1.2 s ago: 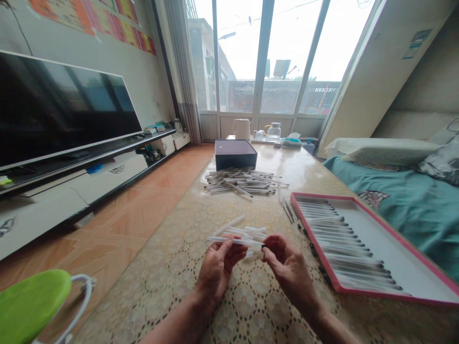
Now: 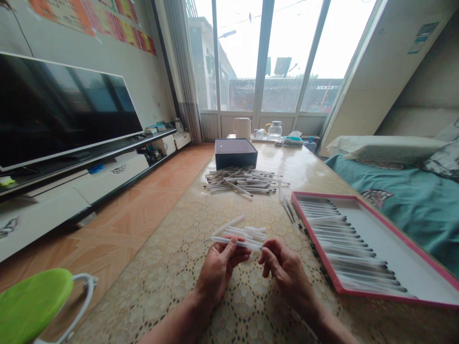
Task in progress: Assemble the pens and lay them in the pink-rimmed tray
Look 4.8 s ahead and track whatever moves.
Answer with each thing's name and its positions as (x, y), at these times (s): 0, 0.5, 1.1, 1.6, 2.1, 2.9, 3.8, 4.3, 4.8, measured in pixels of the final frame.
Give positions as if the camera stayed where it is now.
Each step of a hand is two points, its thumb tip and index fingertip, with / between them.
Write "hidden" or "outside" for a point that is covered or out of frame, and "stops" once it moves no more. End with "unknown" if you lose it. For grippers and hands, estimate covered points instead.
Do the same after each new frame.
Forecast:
white translucent pen barrel: (237, 243) (238, 244) (237, 243) (239, 244) (240, 245) (265, 231) (251, 247) (250, 249) (251, 255)
small translucent pen cap: hidden hidden hidden hidden hidden (247, 255) (229, 239) (239, 243) hidden
left hand: (239, 239)/(242, 241) (240, 240)/(243, 242) (240, 239)/(242, 242) (241, 240)/(245, 243) (243, 241)/(247, 244) (247, 260)/(253, 255) (234, 234)/(233, 235) (243, 240)/(242, 244) (246, 245)/(244, 250)
right hand: (263, 250)/(262, 258) (265, 250)/(265, 269) (262, 252)/(261, 258) (265, 251)/(265, 270) (266, 250)/(267, 273) (274, 246)/(270, 252) (269, 260)/(264, 260) (266, 261)/(260, 260) (262, 265)/(264, 278)

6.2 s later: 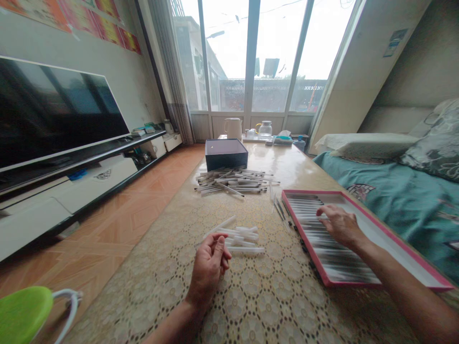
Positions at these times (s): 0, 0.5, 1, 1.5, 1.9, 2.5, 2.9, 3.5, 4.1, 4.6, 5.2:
white translucent pen barrel: (245, 249) (245, 249) (244, 256) (242, 258) (233, 240) (220, 239) (231, 245) stops
thin dark pen refill: hidden hidden hidden hidden (267, 233) (262, 249) (254, 252) hidden hidden hidden hidden
left hand: (226, 238)/(228, 237) (226, 244)/(227, 242) (229, 255)/(236, 250) (229, 258)/(236, 256) (225, 240)/(222, 238) (207, 235)/(209, 234) (224, 239)/(225, 239) (221, 238)/(224, 238) (224, 239)/(226, 240) (227, 240)/(228, 241) (231, 242)/(231, 243)
right hand: (322, 218)/(317, 215) (311, 217)/(306, 215) (286, 219)/(284, 218) (285, 222)/(285, 221) (280, 245)/(278, 246) (280, 258)/(276, 259) (274, 259)/(272, 260) (297, 229)/(293, 228) (283, 224)/(280, 222) (255, 252)/(255, 250) (256, 250)/(256, 256)

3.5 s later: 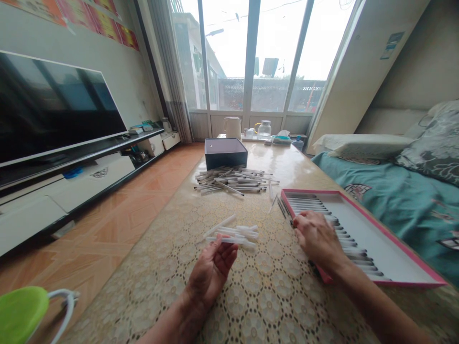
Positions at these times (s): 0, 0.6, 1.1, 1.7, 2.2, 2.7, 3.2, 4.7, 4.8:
white translucent pen barrel: (231, 241) (229, 242) (230, 242) (231, 244) (231, 243) (233, 243) (232, 243) (264, 230) (265, 230)
left hand: (223, 237)/(225, 237) (226, 238)/(227, 239) (229, 238)/(230, 240) (233, 240)/(233, 242) stops
right hand: (297, 228)/(294, 227) (284, 223)/(280, 220) (257, 250)/(256, 249) (257, 248)/(257, 254) (258, 249)/(258, 263) (261, 248)/(260, 267) (259, 251)/(255, 256) (271, 241)/(271, 246) (271, 241)/(271, 246)

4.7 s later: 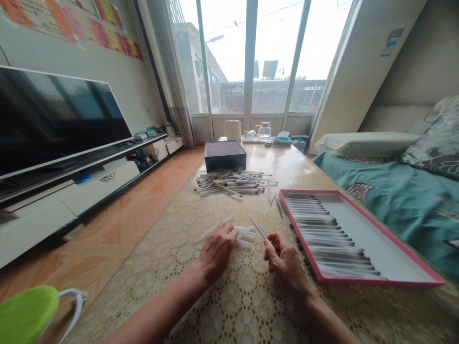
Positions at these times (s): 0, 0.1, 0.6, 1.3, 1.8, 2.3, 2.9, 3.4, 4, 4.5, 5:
white translucent pen barrel: (259, 229) (260, 230) (254, 237) (238, 252) (236, 256) (236, 260) (321, 210) hidden hidden hidden hidden
small translucent pen cap: hidden hidden (227, 232) (222, 247) hidden hidden hidden hidden hidden hidden hidden
right hand: (265, 240)/(265, 245) (265, 240)/(266, 245) (265, 248)/(260, 248) (252, 263)/(252, 265) (249, 265)/(250, 274) (243, 266)/(245, 286) (324, 212)/(320, 209) (304, 212)/(301, 212) (265, 206)/(269, 203) (266, 203)/(269, 200) (264, 246)/(261, 248)

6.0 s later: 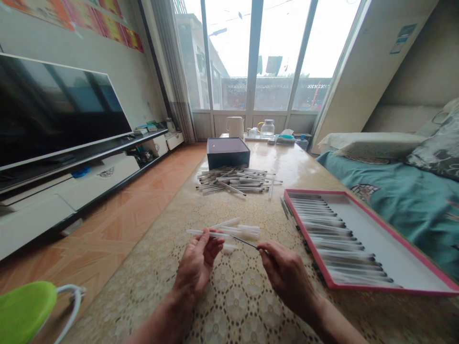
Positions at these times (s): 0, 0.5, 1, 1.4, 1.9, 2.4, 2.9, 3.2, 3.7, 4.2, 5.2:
white translucent pen barrel: (212, 234) (217, 238) (212, 234) (214, 236) (214, 238) (222, 240) (225, 241) (225, 241) (228, 244) stops
left hand: (211, 232)/(214, 232) (219, 235)/(223, 236) (208, 233)/(212, 229) (212, 234)/(216, 233) (214, 234)/(217, 234) (223, 237)/(226, 239) (225, 237)/(228, 239) (227, 239)/(230, 240) (231, 242)/(233, 242) (229, 240)/(232, 240) (231, 241)/(235, 242)
right hand: (261, 253)/(254, 253) (259, 254)/(248, 250) (250, 254)/(248, 259) (298, 224)/(291, 229) (294, 225)/(285, 220) (254, 251)/(253, 249) (254, 254)/(251, 248) (253, 255)/(252, 255) (253, 251)/(253, 256) (253, 252)/(253, 252) (256, 250)/(254, 267)

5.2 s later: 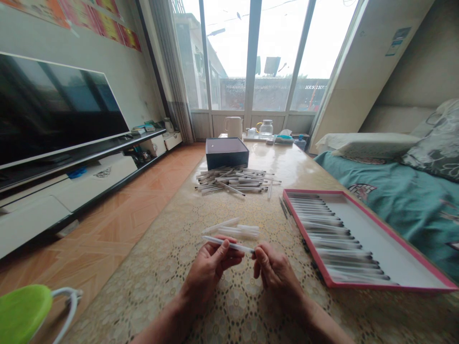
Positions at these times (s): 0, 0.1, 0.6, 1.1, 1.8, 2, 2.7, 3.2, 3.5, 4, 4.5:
white translucent pen barrel: (228, 245) (228, 244) (228, 245) (229, 245) (250, 232) (252, 235) (242, 245) (241, 248) (241, 252) (241, 258) (302, 205)
small translucent pen cap: (229, 248) (229, 248) (229, 248) (229, 248) (229, 248) (230, 250) (221, 239) (226, 245) hidden hidden hidden
left hand: (231, 241)/(234, 242) (230, 241)/(234, 242) (230, 243)/(234, 243) (231, 245)/(236, 245) (223, 246)/(228, 239) (228, 252)/(232, 248) (227, 238)/(226, 244) (229, 241)/(228, 248) (231, 243)/(231, 248) (232, 248)/(232, 253) (230, 240)/(232, 236)
right hand: (256, 250)/(254, 266) (253, 251)/(252, 255) (254, 252)/(252, 262) (255, 252)/(256, 272) (261, 247)/(257, 254) (262, 250)/(258, 252) (260, 255)/(257, 258) (260, 257)/(256, 257) (257, 260)/(254, 263) (250, 266)/(253, 286) (312, 225)/(303, 222)

